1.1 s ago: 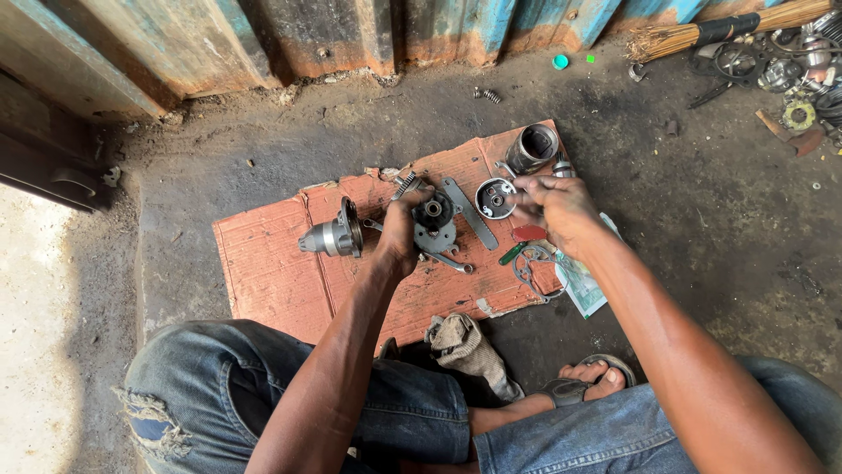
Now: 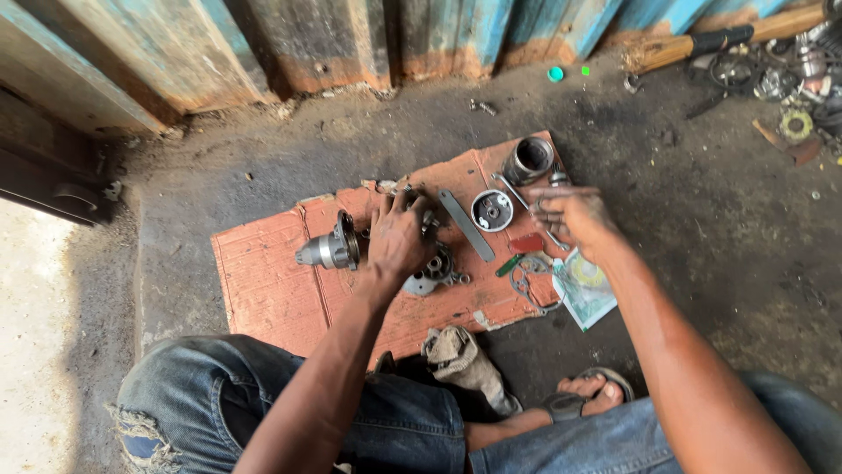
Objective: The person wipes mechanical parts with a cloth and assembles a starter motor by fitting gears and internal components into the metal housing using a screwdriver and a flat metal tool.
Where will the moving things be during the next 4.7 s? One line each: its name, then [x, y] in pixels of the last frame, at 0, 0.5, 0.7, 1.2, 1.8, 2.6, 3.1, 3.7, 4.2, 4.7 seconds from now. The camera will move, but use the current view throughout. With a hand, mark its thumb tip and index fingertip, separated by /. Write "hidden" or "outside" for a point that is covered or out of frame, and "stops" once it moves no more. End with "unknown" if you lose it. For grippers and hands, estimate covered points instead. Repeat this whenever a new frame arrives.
grey metal housing plate: [428, 271] [428, 271] [428, 271] [428, 271] [428, 271] [428, 271] [428, 271] [440, 256] [464, 258] [453, 252]
starter pinion gear assembly: [418, 207] [415, 185] [445, 190] [456, 218] [453, 222] [460, 231] [500, 230] [508, 217] [482, 209] [463, 222]
left hand: [428, 234]/[428, 209] [421, 207]/[424, 193] [420, 174]/[439, 172] [432, 200]/[462, 210] [434, 203]/[457, 218] [442, 202]/[468, 225] [455, 217]/[440, 209] [460, 270]/[449, 240] [470, 273]/[469, 241] [425, 204]/[466, 216]
right hand: [549, 205]/[534, 194] [539, 206]/[526, 197] [524, 201]/[519, 190] [471, 230]/[472, 224] [462, 234]/[460, 223] [483, 209]/[475, 195] [506, 216]/[487, 209] [515, 197]/[507, 198] [466, 225]/[489, 184] [448, 251]/[475, 194]

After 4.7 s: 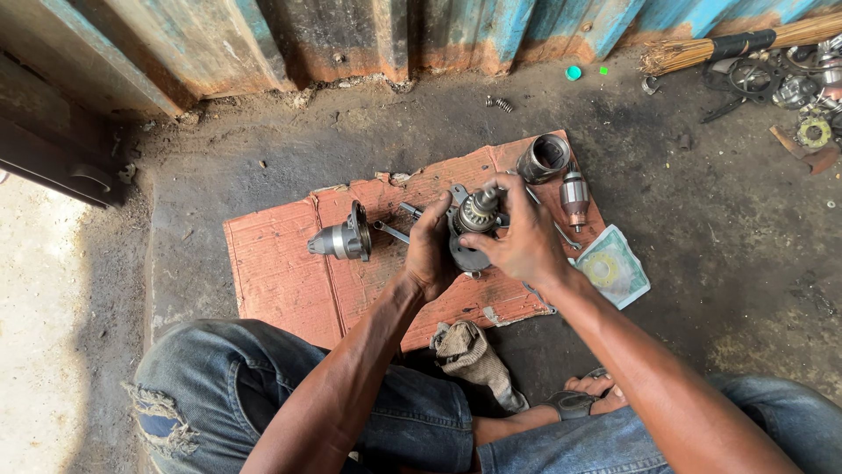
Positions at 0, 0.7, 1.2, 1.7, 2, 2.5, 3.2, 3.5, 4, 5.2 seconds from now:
grey metal housing plate: [468, 242] [465, 246] [463, 236] [463, 234] [461, 235] [456, 235] [462, 247] [460, 247] [460, 244] [451, 232]
starter pinion gear assembly: [479, 212] [485, 220] [490, 214] [491, 214] [482, 213] [466, 212] [466, 221] [467, 215] [461, 215] [448, 206]
thin grey gasket: [545, 279] [545, 279] [545, 279] [545, 279] [545, 279] [545, 279] [504, 200] [480, 220] [463, 239] [453, 229]
left hand: [442, 193]/[481, 207] [458, 193]/[468, 199] [458, 201]/[461, 207] [456, 195]/[446, 196] [452, 194]/[439, 195] [440, 196]/[440, 199] [433, 186]/[475, 205] [429, 187]/[473, 202] [434, 194]/[470, 204] [419, 192]/[455, 198]
right hand: [462, 242]/[492, 184] [472, 243]/[490, 203] [479, 239]/[487, 202] [483, 230]/[496, 201] [483, 229]/[498, 179] [546, 249]/[564, 212] [533, 197]/[525, 191] [509, 222]/[494, 219] [489, 246]/[501, 208] [602, 168]/[618, 183]

